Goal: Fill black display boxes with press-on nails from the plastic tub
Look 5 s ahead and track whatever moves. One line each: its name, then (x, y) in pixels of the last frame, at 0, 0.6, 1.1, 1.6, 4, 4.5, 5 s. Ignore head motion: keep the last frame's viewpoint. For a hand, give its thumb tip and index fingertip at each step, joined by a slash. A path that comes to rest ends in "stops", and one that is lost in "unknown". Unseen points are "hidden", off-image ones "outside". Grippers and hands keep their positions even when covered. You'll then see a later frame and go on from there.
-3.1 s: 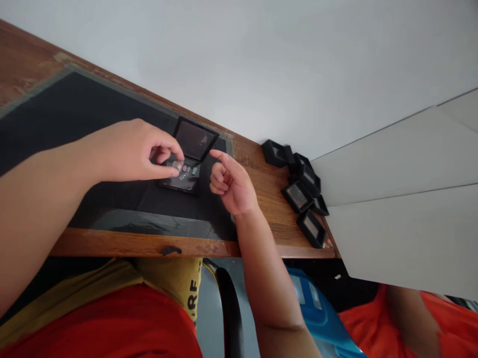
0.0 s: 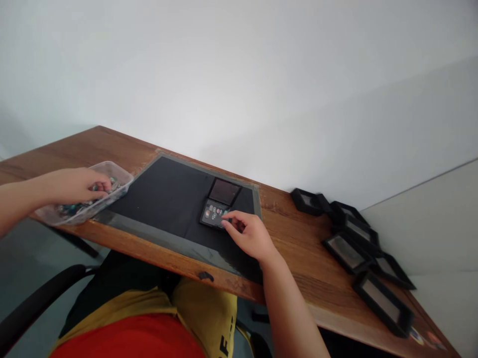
olive decorated press-on nail: hidden (96, 162) (158, 178) (225, 197) (220, 225) stops
right hand: (224, 222)/(221, 221) (226, 222)/(223, 221) (226, 222)/(223, 222) (229, 220)/(227, 210) (219, 227)/(218, 228) stops

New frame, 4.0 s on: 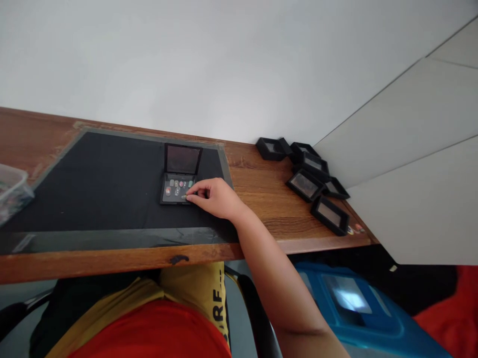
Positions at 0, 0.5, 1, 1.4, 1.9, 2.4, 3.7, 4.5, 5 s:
silver jeweled press-on nail: hidden hidden (143, 191) (168, 190) (175, 198) (177, 202) (176, 220) (174, 215) (173, 229)
right hand: (188, 197)/(187, 199) (187, 196)/(189, 198) (184, 198)/(189, 201) (185, 201)/(186, 203) (178, 201)/(180, 197) (173, 213)/(175, 202) (175, 239)/(174, 220) (176, 230)/(166, 215) (176, 242)/(168, 223)

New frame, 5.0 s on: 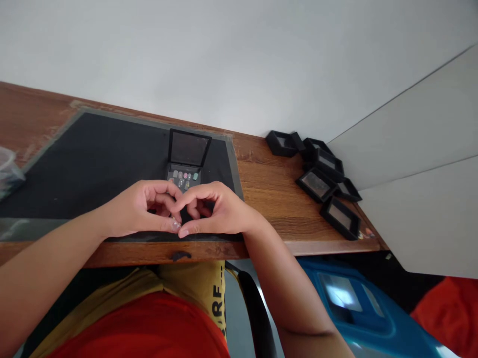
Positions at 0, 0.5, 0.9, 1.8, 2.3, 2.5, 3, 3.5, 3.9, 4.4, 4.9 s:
silver jeweled press-on nail: (176, 225) (186, 208) (202, 180) (188, 189) (193, 185) (194, 185) (192, 187) (192, 191) (193, 191) (191, 189) (189, 187)
left hand: (182, 229)/(180, 210) (181, 234)/(180, 210) (182, 217)/(179, 209) (167, 186)/(162, 178) (169, 186)/(169, 181) stops
right hand: (179, 241)/(171, 218) (181, 219)/(180, 200) (199, 186)/(200, 176) (189, 194)/(187, 186) (192, 191)/(191, 182) (192, 192)/(191, 183) (193, 191)/(189, 185) (197, 193)/(187, 187) (200, 191)/(187, 187) (194, 191)/(187, 186) (192, 190)/(185, 183)

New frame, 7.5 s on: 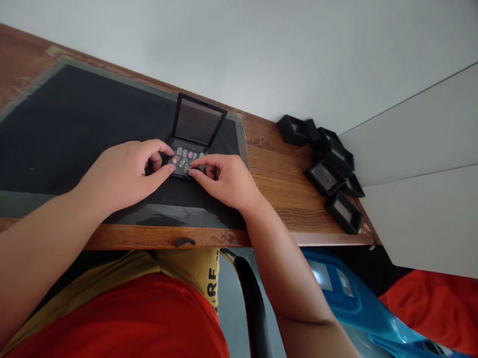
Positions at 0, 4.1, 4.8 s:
right hand: (191, 171)/(189, 169) (202, 158)/(197, 157) (193, 172)/(193, 165)

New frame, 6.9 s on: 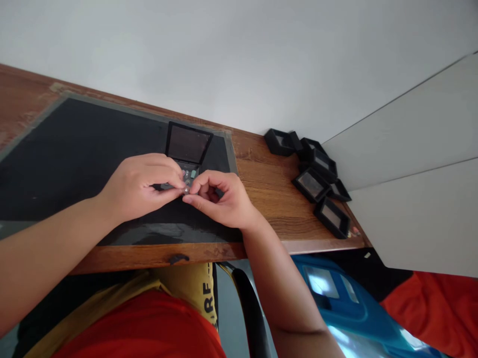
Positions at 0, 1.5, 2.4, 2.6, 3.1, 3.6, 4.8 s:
pale glittery press-on nail: (187, 190) (195, 182) (194, 183) (197, 183) (202, 184) (203, 184) (191, 183)
left hand: (185, 183)/(182, 192) (187, 178)/(196, 172) (168, 156)/(172, 154) (168, 158)/(172, 156) (171, 161)/(173, 158) (171, 164)/(173, 160) (172, 170)/(171, 163)
right hand: (178, 204)/(191, 197) (188, 188)/(194, 188) (193, 186)/(194, 182) (196, 187)/(196, 182) (199, 188)/(198, 183) (205, 186)/(203, 186) (192, 180)/(191, 183)

